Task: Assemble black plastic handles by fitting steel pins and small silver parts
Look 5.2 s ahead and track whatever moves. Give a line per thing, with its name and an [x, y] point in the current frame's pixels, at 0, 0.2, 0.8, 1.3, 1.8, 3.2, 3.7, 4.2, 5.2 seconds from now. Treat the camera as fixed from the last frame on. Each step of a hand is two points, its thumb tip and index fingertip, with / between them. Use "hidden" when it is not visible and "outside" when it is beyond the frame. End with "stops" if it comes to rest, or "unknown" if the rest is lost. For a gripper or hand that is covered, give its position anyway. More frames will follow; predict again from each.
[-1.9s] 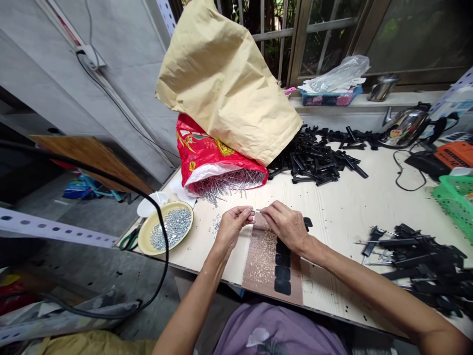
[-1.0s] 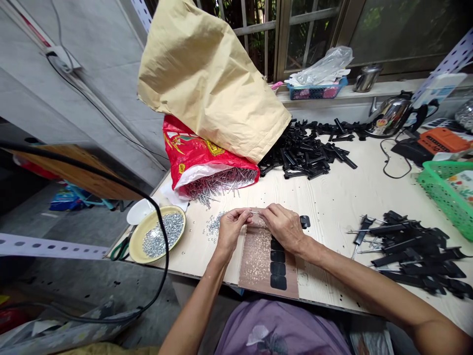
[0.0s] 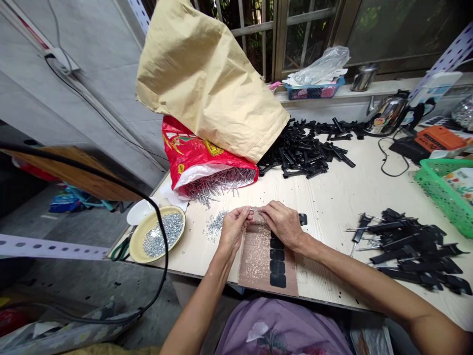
black plastic handle with steel pin: [285, 216] [285, 216] [286, 219] [285, 219] [284, 221] [310, 216] [308, 232] [308, 214] [311, 224]
left hand: [251, 209]/[251, 209] [252, 210]/[251, 209] [252, 211]/[253, 210] [253, 213]/[253, 212] [254, 214]/[254, 213] [258, 213]/[261, 210] stops
right hand: [262, 213]/[261, 212] [263, 213]/[262, 213] [263, 215]/[263, 214] [263, 217]/[264, 218] [264, 218]/[264, 219] [291, 215]/[289, 215] [291, 228]/[288, 232] [289, 228]/[286, 235] [292, 232]/[288, 235]

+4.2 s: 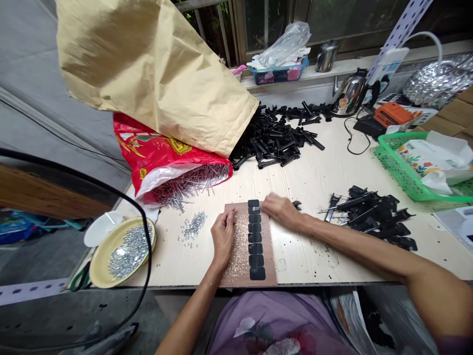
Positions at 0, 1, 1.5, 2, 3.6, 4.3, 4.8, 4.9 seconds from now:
black plastic handle with steel pin: [281, 206] [284, 215] [285, 220] hidden hidden hidden hidden hidden
bunch of assembled black handles: [373, 216] [373, 216] [373, 216] [362, 216] [367, 187] outside [459, 342] [451, 335]
left hand: [233, 215]/[236, 211] [233, 215]/[236, 210] [233, 215]/[237, 211] [280, 212]/[279, 204] [381, 190]/[366, 193] outside outside/[448, 302] [470, 310]/[434, 290]
right hand: [263, 223]/[262, 230] [266, 227]/[264, 230] [264, 228]/[263, 233] [346, 196]/[339, 194] [377, 199]/[378, 197] outside outside/[470, 323] outside

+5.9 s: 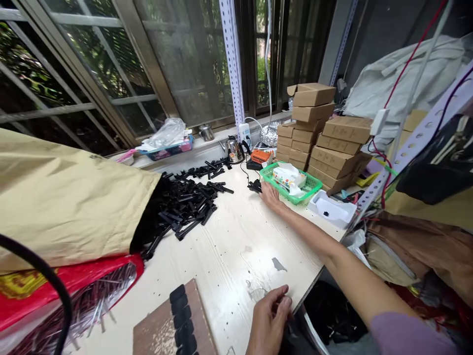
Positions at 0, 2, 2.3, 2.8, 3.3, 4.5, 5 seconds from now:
bunch of black plastic handles: hidden hidden hidden [171, 276] [195, 255] [150, 286] outside
left hand: [291, 297]/[289, 289] [215, 280]/[222, 276] [208, 290]/[214, 280] [183, 271]/[188, 262] [195, 258]/[203, 252] [168, 274]/[164, 269] [108, 345]/[115, 333]
right hand: [263, 195]/[261, 189] [204, 200]/[205, 199] [199, 215]/[200, 214] [178, 248]/[183, 249] unknown

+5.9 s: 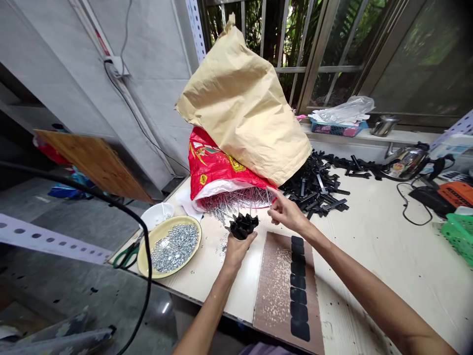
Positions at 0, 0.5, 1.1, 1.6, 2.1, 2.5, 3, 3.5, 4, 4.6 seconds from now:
bunch of black plastic handles: [242, 228] [243, 229] [239, 232] [233, 228] [244, 232] [239, 233] [244, 227] [244, 222] [254, 221] [248, 216]
left hand: [258, 232]/[254, 229] [257, 234]/[253, 229] [254, 235]/[244, 224] [252, 234]/[245, 229] [259, 239]/[251, 225] [254, 237]/[244, 224] [256, 232]/[248, 220] [256, 229]/[252, 221] [262, 230]/[257, 225] [264, 224]/[257, 213]
right hand: [272, 212]/[267, 192] [263, 207]/[263, 194] [256, 221]/[254, 224] [265, 208]/[263, 209] [255, 220]/[254, 219] [256, 205]/[259, 211] [258, 212]/[259, 211] [271, 195]/[268, 194] [265, 201]/[259, 199] [267, 197]/[266, 200]

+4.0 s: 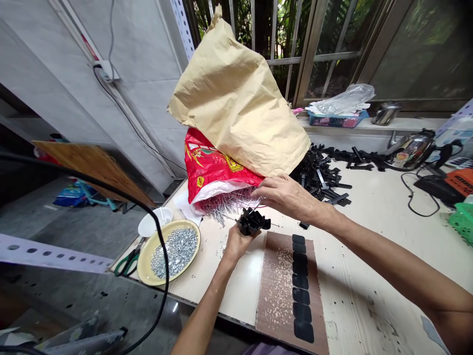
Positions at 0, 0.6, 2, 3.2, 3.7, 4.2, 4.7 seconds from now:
bunch of black plastic handles: [252, 222] [246, 217] [232, 217] [250, 206] [255, 202] [275, 190] [280, 189]
left hand: [261, 231]/[256, 225] [263, 225]/[255, 214] [249, 220]/[243, 221] [262, 216]/[255, 209] [268, 213]/[262, 212] [277, 195]/[274, 189] [290, 205]/[286, 195]
right hand: [261, 202]/[255, 201] [264, 197]/[264, 199] [258, 205]/[258, 207] [260, 185]/[260, 180] [271, 190]/[267, 181] [286, 194]/[267, 187] [287, 194]/[279, 181]

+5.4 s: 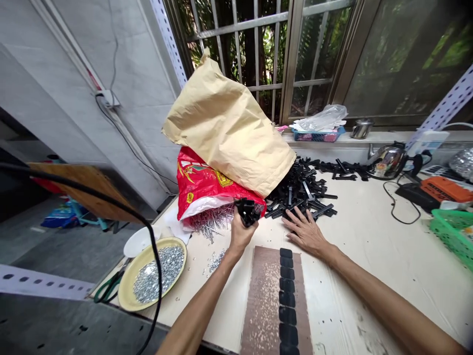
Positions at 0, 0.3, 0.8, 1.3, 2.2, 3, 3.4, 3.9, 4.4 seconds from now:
bunch of black plastic handles: [249, 212] [254, 210] [282, 222] [278, 229] stops
black plastic handle with steel pin: hidden hidden hidden hidden [298, 262] [288, 263] [292, 262] [295, 262] [304, 270]
left hand: [258, 221]/[247, 208] [264, 223]/[257, 206] [284, 238]/[286, 212] [311, 259]/[333, 248] [232, 251]/[233, 257] [249, 247]/[249, 246] [255, 251]/[255, 247] [258, 251]/[259, 249] [270, 257]/[270, 257]
right hand: [287, 233]/[281, 218] [284, 213]/[281, 201] [303, 208]/[301, 195] unknown

